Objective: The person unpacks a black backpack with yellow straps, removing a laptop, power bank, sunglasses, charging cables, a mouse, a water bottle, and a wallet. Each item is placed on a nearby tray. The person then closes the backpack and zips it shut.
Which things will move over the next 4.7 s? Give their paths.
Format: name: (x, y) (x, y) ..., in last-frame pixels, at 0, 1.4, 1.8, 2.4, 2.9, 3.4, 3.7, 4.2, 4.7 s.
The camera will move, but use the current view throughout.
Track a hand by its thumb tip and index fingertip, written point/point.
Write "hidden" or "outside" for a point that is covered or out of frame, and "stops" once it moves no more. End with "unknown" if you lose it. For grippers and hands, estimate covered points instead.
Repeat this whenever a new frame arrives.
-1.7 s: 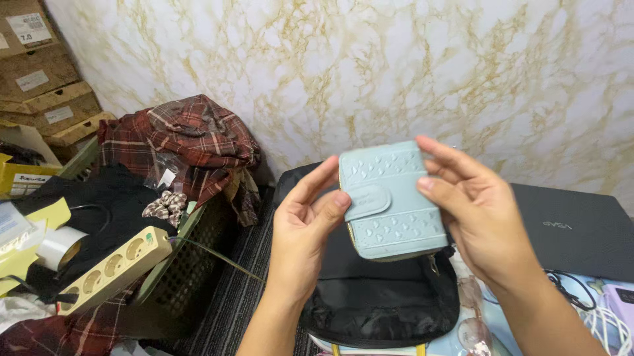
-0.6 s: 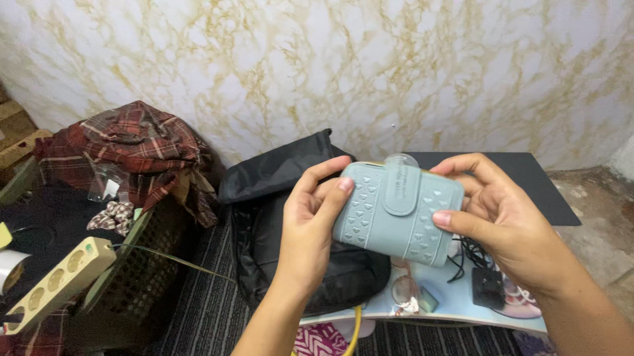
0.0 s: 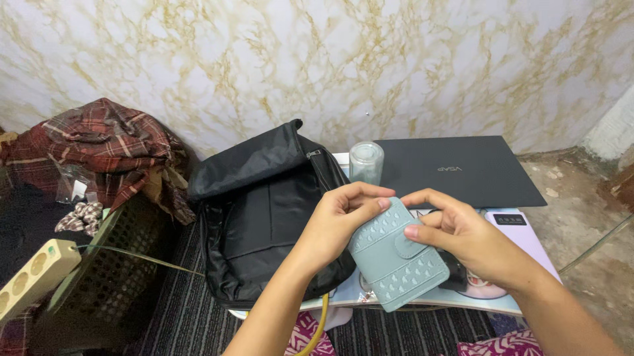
light blue wallet: (396, 254) (416, 277) (417, 280) (412, 272) (409, 257) stops
black backpack with yellow straps: (267, 220) (267, 220) (267, 220) (267, 220) (267, 220) (267, 220) (267, 220) (267, 220) (232, 209)
left hand: (384, 203)/(393, 195) (412, 244)/(398, 235) (407, 249)/(392, 241) (401, 240)/(389, 228) (317, 219)/(312, 211) (249, 228)/(247, 219) (256, 206)/(241, 189) (264, 211)/(254, 193) (265, 213)/(260, 197)
right hand: (407, 229)/(393, 212) (423, 247)/(425, 240) (422, 257)/(423, 243) (425, 260)/(420, 241) (359, 227)/(356, 201) (292, 220)/(292, 198) (274, 196)/(284, 173) (274, 199)/(272, 183) (272, 179)/(261, 152)

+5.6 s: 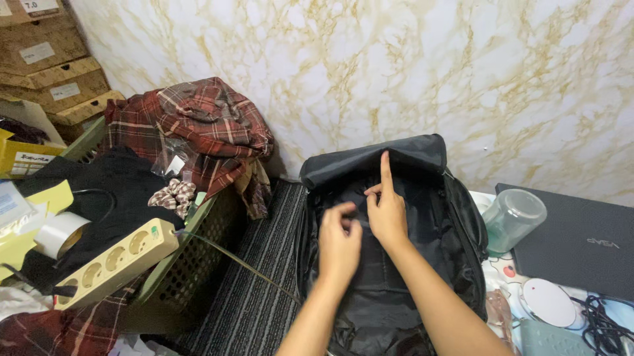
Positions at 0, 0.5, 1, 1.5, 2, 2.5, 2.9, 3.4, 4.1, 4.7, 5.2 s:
black backpack with yellow straps: (388, 247) (392, 242) (390, 239) (383, 228) (389, 230) (389, 231) (390, 230) (389, 229) (388, 224) (387, 225) (386, 235)
left hand: (354, 222)/(352, 207) (318, 196)/(323, 175) (310, 186)/(323, 169) (309, 168)/(322, 153) (337, 207)/(343, 179) (353, 206)/(329, 193) (353, 207)/(333, 194) (357, 205)/(335, 194) (359, 195)/(339, 191) (344, 208)/(350, 204) (344, 219)/(345, 210)
right hand: (373, 196)/(389, 152) (366, 199)/(378, 158) (355, 182)/(352, 173) (362, 176)/(357, 151) (366, 172)/(360, 145) (366, 170)/(359, 146) (364, 168)/(359, 147) (365, 169)/(355, 150) (368, 170)/(355, 150) (375, 171)/(363, 150) (362, 180)/(357, 165)

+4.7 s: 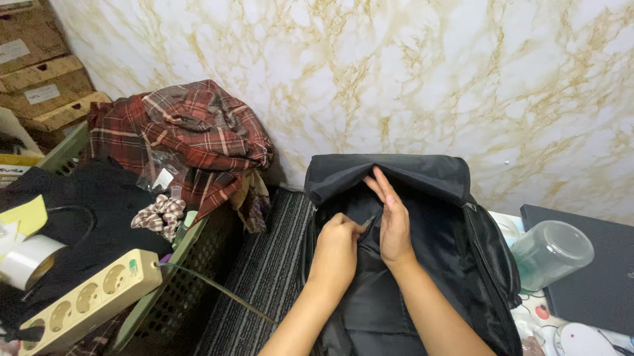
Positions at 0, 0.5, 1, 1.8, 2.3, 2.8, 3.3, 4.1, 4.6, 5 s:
black backpack with yellow straps: (406, 262) (404, 273) (417, 306) stops
key with black head: (366, 224) (360, 231) (363, 232) (443, 253) (592, 333) (622, 334) outside (569, 333) (559, 325) (544, 323)
left hand: (353, 235)/(360, 230) (353, 249)/(355, 238) (352, 246)/(352, 231) (411, 270)/(403, 236) (525, 336)/(512, 295) (566, 329)/(558, 316) outside/(630, 326) (567, 309)/(552, 303) (560, 305)/(543, 299) (543, 308)/(533, 301)
right hand: (390, 194)/(375, 168) (374, 202)/(369, 184) (381, 228)/(373, 214) (505, 254)/(491, 226) outside outside outside outside outside/(557, 352) outside/(565, 347)

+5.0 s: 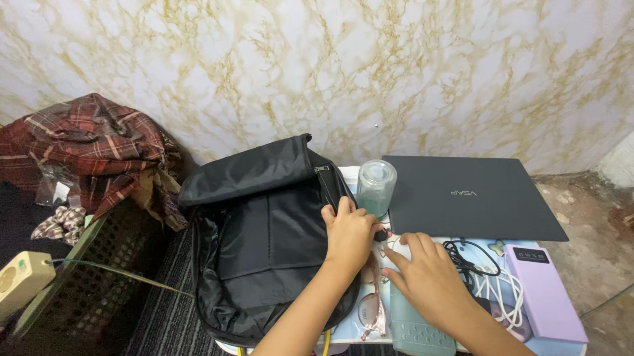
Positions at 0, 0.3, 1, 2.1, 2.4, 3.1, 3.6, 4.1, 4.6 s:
black backpack with yellow straps: (269, 242) (269, 242) (269, 242) (284, 237) (279, 234) (272, 238) stops
left hand: (380, 228)/(375, 225) (376, 229)/(372, 228) (274, 226)/(270, 217) (208, 204)/(188, 203) (203, 212)/(192, 212) (177, 198)/(182, 199) (195, 212)/(177, 201) (198, 220)/(197, 229) (207, 242)/(210, 235)
right hand: (385, 275)/(386, 249) (385, 279)/(385, 249) (329, 251)/(335, 210) (308, 176)/(308, 179) (309, 186)/(309, 189) (318, 188)/(306, 173) (302, 181)/(302, 175) (304, 197)/(301, 192) (307, 226)/(304, 215)

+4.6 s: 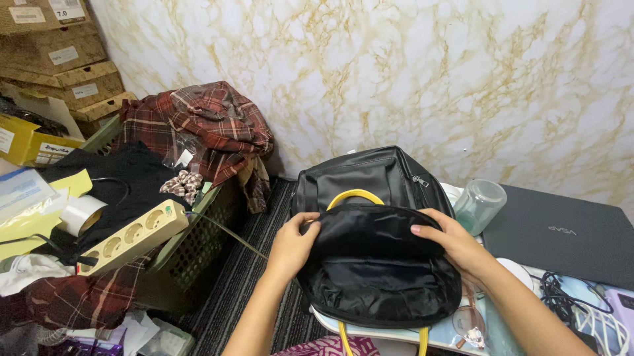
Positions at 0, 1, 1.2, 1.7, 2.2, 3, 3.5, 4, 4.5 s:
left hand: (317, 223)/(314, 218) (329, 307)/(340, 307) (326, 311)/(342, 309) (406, 247)/(403, 248) (412, 207)/(410, 190) (405, 210)/(404, 178) (404, 211)/(404, 177) (405, 211)/(405, 178) (405, 209)/(414, 184)
right hand: (414, 230)/(405, 219) (448, 303)/(419, 303) (456, 310)/(420, 308) (438, 249)/(430, 236) (429, 214)/(432, 192) (414, 196)/(423, 182) (418, 182)/(418, 179) (417, 202)/(418, 198) (421, 203)/(422, 201)

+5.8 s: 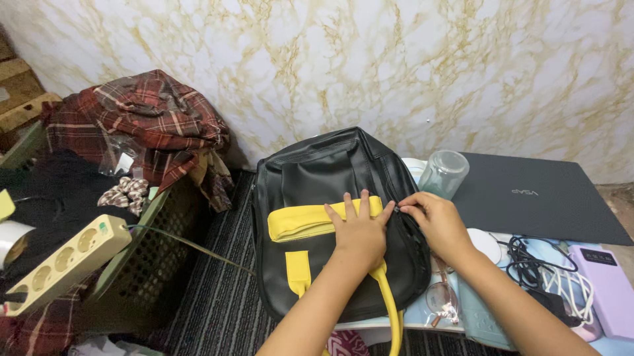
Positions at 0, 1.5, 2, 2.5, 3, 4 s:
left hand: (382, 227)/(391, 202) (394, 264)/(416, 240) (400, 266)/(416, 243) (397, 283)/(407, 269) (397, 283)/(406, 267) (303, 252)/(299, 227)
right hand: (406, 207)/(405, 203) (440, 267)/(436, 261) (443, 293)/(440, 285) (433, 322)/(435, 313) (412, 333)/(415, 323) (392, 265)/(380, 231)

